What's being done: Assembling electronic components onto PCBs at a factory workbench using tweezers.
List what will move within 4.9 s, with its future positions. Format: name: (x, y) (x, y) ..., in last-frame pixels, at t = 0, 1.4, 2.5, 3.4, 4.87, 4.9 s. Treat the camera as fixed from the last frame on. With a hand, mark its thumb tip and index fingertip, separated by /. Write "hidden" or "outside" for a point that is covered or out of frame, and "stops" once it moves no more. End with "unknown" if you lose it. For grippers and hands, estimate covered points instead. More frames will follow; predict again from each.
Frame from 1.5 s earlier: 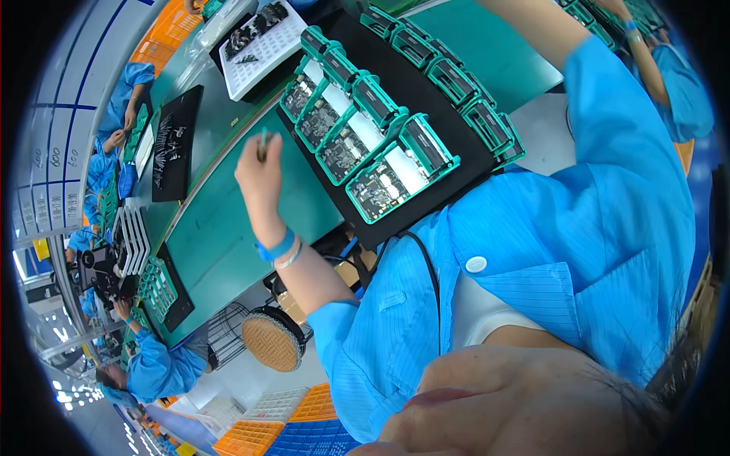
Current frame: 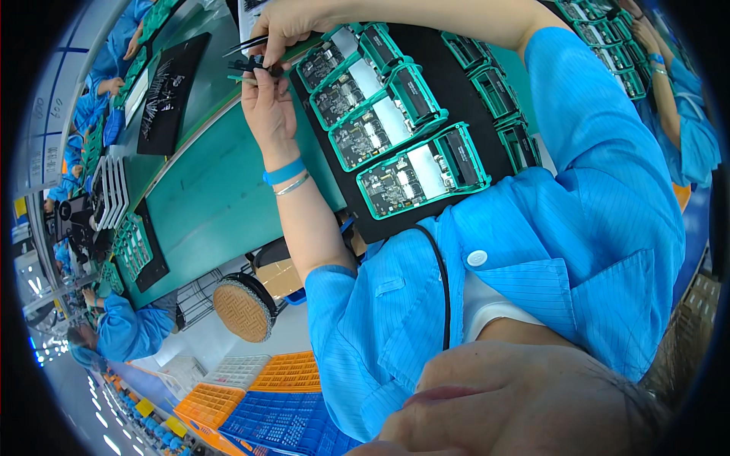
metal tweezers: (245, 46) (286, 48) (289, 56) (285, 70) (302, 123) (304, 124)
thin green pry stick: (236, 78) (245, 81) (263, 81) (263, 77) (279, 117) (280, 119)
bunch of small black flex components: (255, 65) (263, 73) (282, 79) (293, 73) (311, 115) (313, 116)
left hand: (256, 69)/(260, 56) (266, 72)/(272, 71) (282, 73)/(286, 72) (283, 74)/(290, 66) (306, 115)/(310, 109) (308, 118)/(311, 111)
right hand: (260, 66)/(258, 66) (309, 38)/(306, 30) (312, 43)/(311, 37) (299, 60)/(302, 54) (315, 99)/(308, 98) (318, 102)/(313, 100)

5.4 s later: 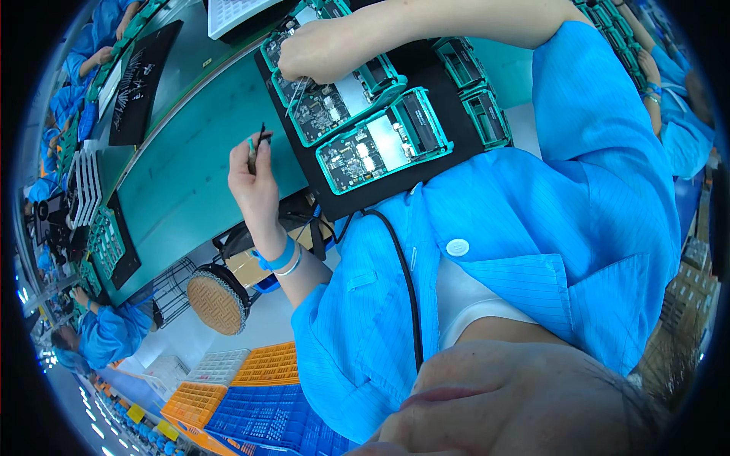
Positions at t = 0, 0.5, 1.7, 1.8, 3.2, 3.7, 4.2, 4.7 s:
metal tweezers: (295, 93) (302, 91) (305, 97) (311, 97) hidden (329, 142) (330, 141) hidden
thin green pry stick: (252, 149) (293, 166) (328, 148) (330, 147) (323, 150) stops
bunch of small black flex components: (263, 136) (314, 146) (346, 132) (346, 133) hidden hidden hidden hidden
left hand: (264, 143)/(264, 135) (315, 152)/(311, 143) (346, 138)/(342, 135) (345, 140)/(341, 136) (323, 162)/(324, 151) stops
right hand: (317, 71)/(312, 70) (318, 83)/(311, 67) (332, 81)/(334, 68) (336, 84)/(338, 70) (367, 123)/(361, 111) stops

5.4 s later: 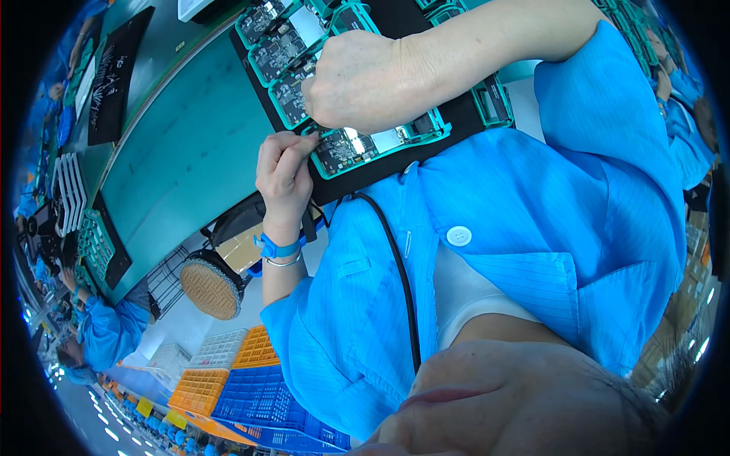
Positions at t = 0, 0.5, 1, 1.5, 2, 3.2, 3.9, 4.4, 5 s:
left hand: (304, 145)/(309, 140) (265, 93)/(265, 88) (269, 95)/(272, 88) (270, 97)/(275, 88) stops
right hand: (353, 100)/(347, 92) (319, 48)/(315, 38) (301, 70)/(301, 61) (311, 52)/(307, 44) (307, 56)/(304, 47) (309, 56)/(307, 48) (306, 57)/(301, 50) (298, 56)/(293, 50) (293, 44)/(287, 48)

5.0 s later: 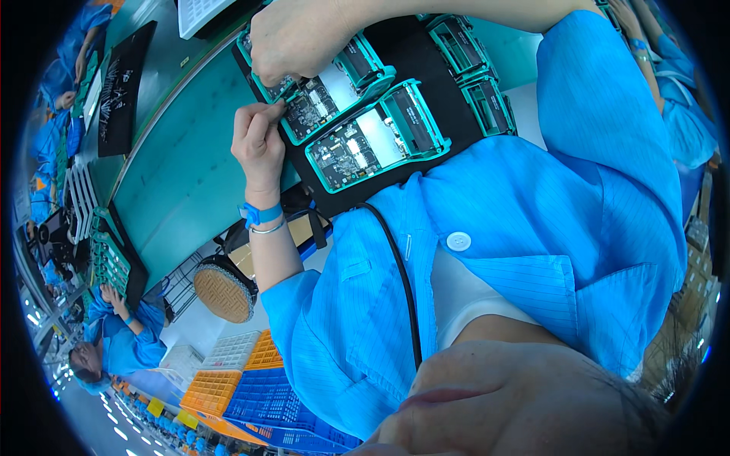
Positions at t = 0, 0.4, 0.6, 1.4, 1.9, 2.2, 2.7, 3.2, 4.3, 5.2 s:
metal tweezers: (287, 90) (287, 90) (286, 89) (265, 47) (267, 52) (267, 54) (267, 57) (269, 52) (253, 14) (248, 22)
left hand: (274, 113)/(281, 105) (274, 112)/(277, 108) (275, 112)/(277, 109) (251, 69)/(249, 67) (255, 74)/(254, 71) (255, 75)/(254, 72) (255, 75)/(255, 71) (255, 74)/(255, 70) (228, 48)/(225, 46) (240, 42)/(238, 38)
right hand: (293, 59)/(288, 63) (292, 61)/(288, 64) (290, 62)/(287, 64) (276, 20)/(273, 13) (273, 29)/(272, 22) (274, 31)/(273, 23) (280, 33)/(275, 27) (272, 36)/(265, 31) outside outside

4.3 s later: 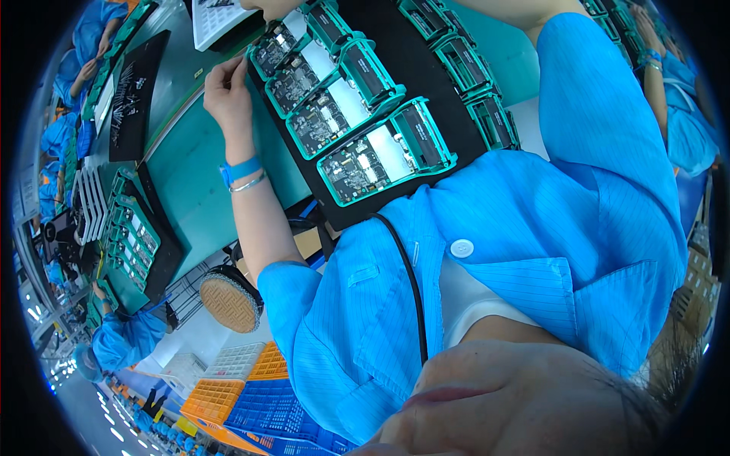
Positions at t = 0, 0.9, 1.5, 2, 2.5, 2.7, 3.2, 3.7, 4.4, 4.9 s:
metal tweezers: (262, 34) (258, 41) (257, 43) (258, 44) outside (372, 5) (402, 40) (396, 23) (391, 22) outside
thin green pry stick: hidden hidden hidden hidden (242, 73) (256, 145) (264, 154) (252, 170) (257, 169) (266, 138)
black foam tray with four green PCB housings: (358, 117) (358, 117) (358, 117) (358, 117) (358, 117) (358, 117) (370, 106) (369, 103) (368, 108) (474, 92)
left hand: (239, 66)/(236, 63) (250, 61)/(249, 57) (250, 62)/(248, 58) (250, 62)/(249, 58) (239, 82)/(234, 77) (265, 145)/(255, 137) (278, 149)/(275, 145) (276, 149)/(267, 142) (276, 152)/(264, 143) (299, 114)/(289, 101)
right hand: (271, 12)/(267, 4) (267, 19)/(265, 14) (267, 19)/(264, 18) (266, 21)/(261, 22) (270, 2)/outside (402, 28)/(413, 22) (429, 70)/(428, 63) (386, 68)/(396, 79) (391, 61)/(405, 60) (466, 6)/(454, 7)

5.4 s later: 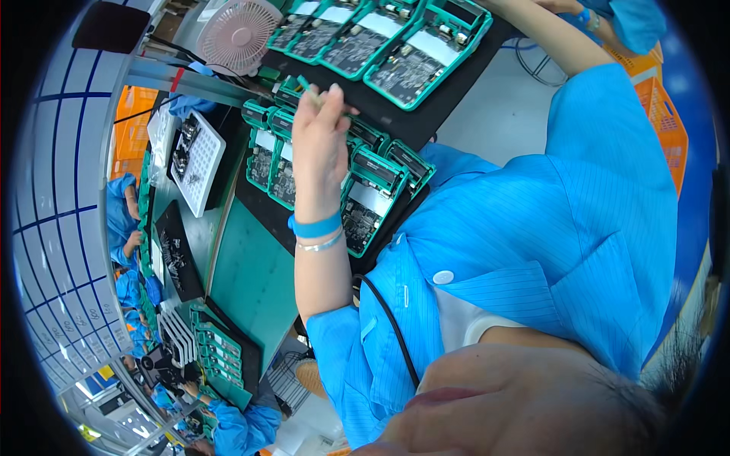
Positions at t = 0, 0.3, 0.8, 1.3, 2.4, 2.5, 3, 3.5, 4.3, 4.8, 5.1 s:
metal tweezers: hidden hidden hidden (224, 119) hidden hidden (190, 190) (210, 190) (244, 151) (245, 156) (248, 178)
thin green pry stick: (308, 88) (348, 75) (215, 187) (208, 227) (210, 204) (208, 201) (198, 210) (213, 201) (223, 188) (227, 185) (227, 183)
black foam tray with four green PCB housings: (382, 43) (405, 42) (439, 22) (327, 75) (327, 75) (327, 75) (327, 75) hidden hidden hidden hidden
bunch of small black flex components: hidden hidden hidden hidden (187, 146) (185, 141) (200, 201) (224, 189) (237, 177) stops
left hand: (332, 85)/(320, 81) (362, 72)/(365, 78) (226, 184)/(222, 167) (210, 220)/(211, 217) (214, 198)/(213, 194) (212, 197)/(211, 194) (205, 200)/(198, 192) (216, 194)/(219, 181) (233, 179)/(237, 169) stops
right hand: outside (429, 4)/(433, 6) outside (234, 114)/(239, 104) (196, 143)/(196, 134) (192, 142)/(193, 133) (208, 198)/(206, 195) (214, 186)/(209, 181) (255, 138)/(254, 133) (254, 141)/(254, 138) (244, 167)/(239, 167)

